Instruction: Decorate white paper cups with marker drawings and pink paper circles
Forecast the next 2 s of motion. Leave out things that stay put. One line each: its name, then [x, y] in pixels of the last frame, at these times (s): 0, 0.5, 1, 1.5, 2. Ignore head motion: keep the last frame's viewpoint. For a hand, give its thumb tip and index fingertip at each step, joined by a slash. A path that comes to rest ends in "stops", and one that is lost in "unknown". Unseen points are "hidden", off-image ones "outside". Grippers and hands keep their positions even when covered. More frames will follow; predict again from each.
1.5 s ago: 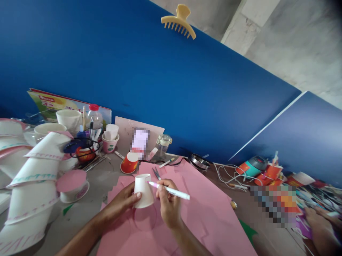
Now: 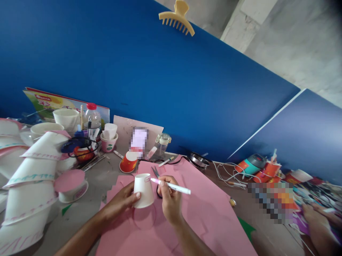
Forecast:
white marker with pink tip: [171, 186] [171, 187] [168, 187] [162, 187] [159, 191]
right hand: [163, 180]/[159, 182] [162, 181]/[159, 182] [162, 178]/[161, 168] [153, 184]/[158, 171] [150, 189]/[156, 172]

